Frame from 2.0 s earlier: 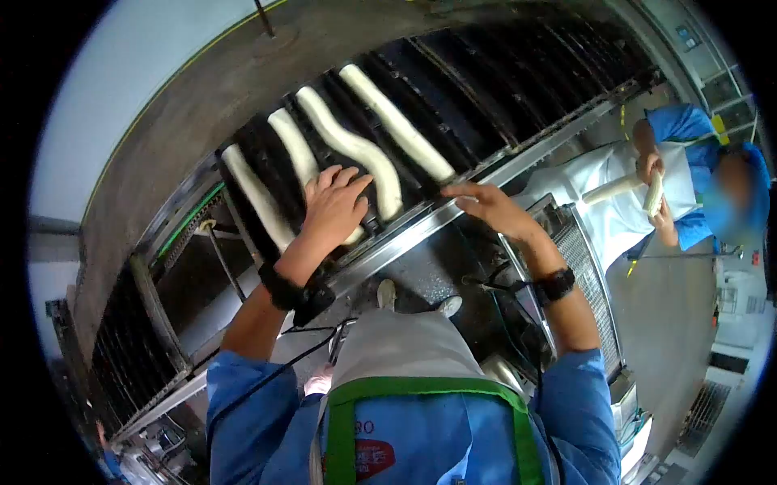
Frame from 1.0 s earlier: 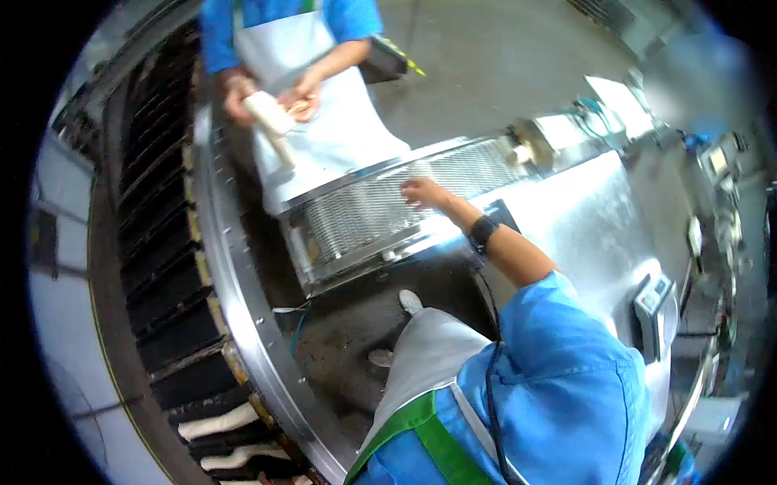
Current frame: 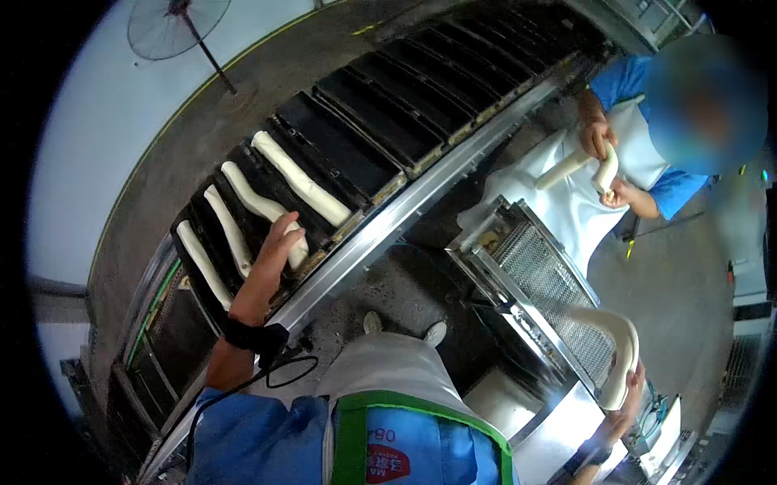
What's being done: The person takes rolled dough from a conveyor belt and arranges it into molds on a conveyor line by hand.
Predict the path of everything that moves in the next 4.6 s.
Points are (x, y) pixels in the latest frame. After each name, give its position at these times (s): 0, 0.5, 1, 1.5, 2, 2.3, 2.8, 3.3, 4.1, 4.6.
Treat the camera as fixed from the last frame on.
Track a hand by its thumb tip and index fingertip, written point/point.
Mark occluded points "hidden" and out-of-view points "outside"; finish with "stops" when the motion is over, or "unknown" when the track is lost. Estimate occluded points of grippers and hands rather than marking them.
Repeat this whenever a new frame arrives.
rolled dough log: (619, 339) (315, 120) (349, 128) (336, 160) (338, 171) (326, 181) (304, 198) (283, 218) stops
rolled dough log: hidden hidden hidden hidden (651, 280) (651, 280) (644, 270) (631, 267) (512, 87) (491, 91)
left hand: (301, 239)/(295, 217) (260, 263)/(263, 246) (344, 142)/(343, 140) (343, 156)/(334, 161) (353, 146)/(344, 148) (466, 118)/(467, 113) (569, 159)/(564, 153) (551, 165)/(542, 154) (492, 118)/(468, 116) (485, 120)/(468, 117)
right hand: (631, 369)/(631, 352) (382, 170)/(380, 147) (499, 178)/(487, 174) (542, 163)/(531, 161) (575, 157)/(564, 155) (602, 210)/(594, 211) (643, 301)/(649, 294) (646, 292)/(650, 284) (542, 82)/(533, 82) (623, 142)/(620, 138)

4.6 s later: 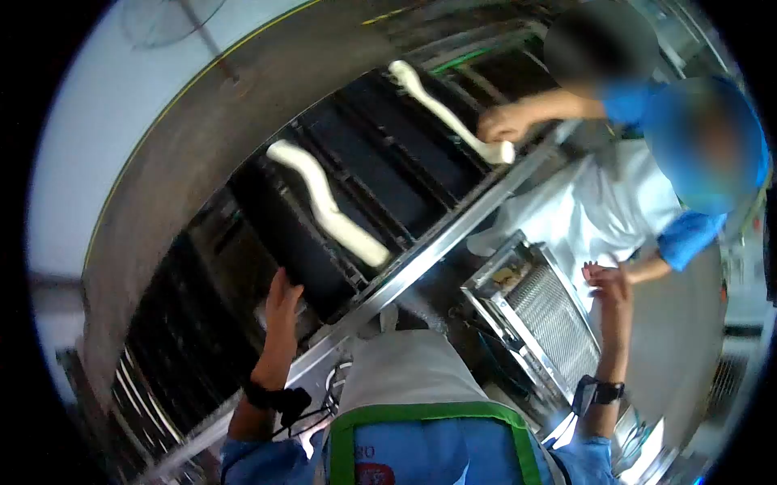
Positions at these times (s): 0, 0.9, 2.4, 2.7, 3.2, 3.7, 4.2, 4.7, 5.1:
rolled dough log: (323, 206) (323, 206) (341, 202) (350, 178) stops
rolled dough log: hidden (591, 394) (367, 158) (384, 148) stops
black multi-slot mold tray: (370, 182) (370, 182) (404, 164) (438, 128) (437, 140) (445, 143) (438, 139) (438, 137) (465, 143)
left hand: (297, 288)/(283, 270) (374, 258)/(359, 248) (358, 248)/(351, 231) (375, 236)/(377, 222) (394, 231)/(393, 219) (402, 226)/(394, 213) (388, 211)/(378, 202) (381, 202)/(374, 198) (404, 224)/(395, 219)
right hand: (595, 273)/(593, 254) (588, 417)/(596, 414) (413, 222)/(414, 202) (508, 281)/(499, 279) (556, 352)/(545, 351) (580, 390)/(574, 388) (587, 415)/(579, 415) (590, 417)/(585, 417) (601, 404)/(597, 404)

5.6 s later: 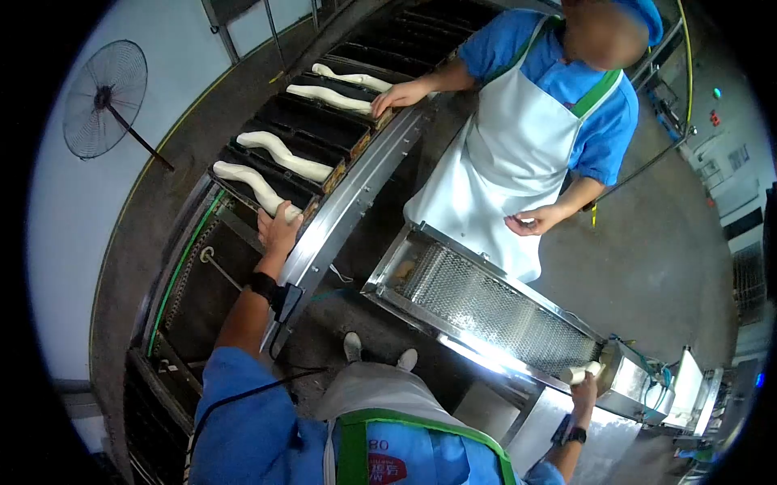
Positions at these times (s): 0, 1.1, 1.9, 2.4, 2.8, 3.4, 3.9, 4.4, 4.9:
rolled dough log: (582, 372) (180, 353) stops
rolled dough log: hidden hidden hidden (569, 384) (569, 384) (557, 370) (521, 346) (480, 315) (425, 261)
black multi-slot mold tray: (308, 127) (158, 383) stops
left hand: (298, 217)/(290, 207) (225, 263)/(226, 247) (230, 264)/(229, 257) (175, 369)/(171, 378) (229, 300)/(223, 282) (294, 288)/(294, 264) (311, 314)/(303, 292) (297, 318)/(295, 296) (297, 243)/(290, 220)
right hand: (583, 374)/(582, 369) (365, 94)/(370, 88) (394, 270)/(396, 264) (422, 294)/(419, 287) (480, 331)/(477, 322) (561, 393)/(576, 381) (562, 371)/(566, 362) (518, 317)/(516, 297) (459, 279)/(467, 256)

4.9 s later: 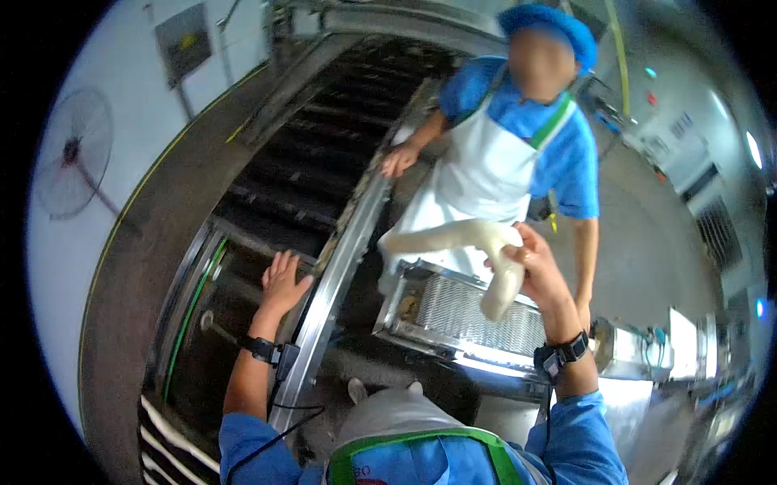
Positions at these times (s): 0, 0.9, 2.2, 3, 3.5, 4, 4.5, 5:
rolled dough log: (483, 239) (536, 282) (292, 169) (245, 258) stops
rolled dough log: hidden hidden hidden (571, 351) (548, 352) (519, 303) (269, 222) (269, 222)
black multi-slot mold tray: hidden (364, 124) (364, 124) (348, 214) (333, 212) (272, 225) (244, 235) (299, 210)
left hand: (309, 281)/(295, 260) (235, 428)/(231, 438) (229, 357)/(232, 347) (294, 295)/(295, 272) (288, 285)/(264, 282) (284, 309)/(259, 297) (279, 317)/(257, 296) (282, 301)/(273, 284)
right hand: (507, 251)/(501, 236) (554, 288)/(549, 280) (294, 161)/(301, 165) (529, 359)/(531, 355) (578, 359)/(583, 347) (529, 299)/(527, 290) (279, 199)/(290, 190) (473, 323)/(473, 323)

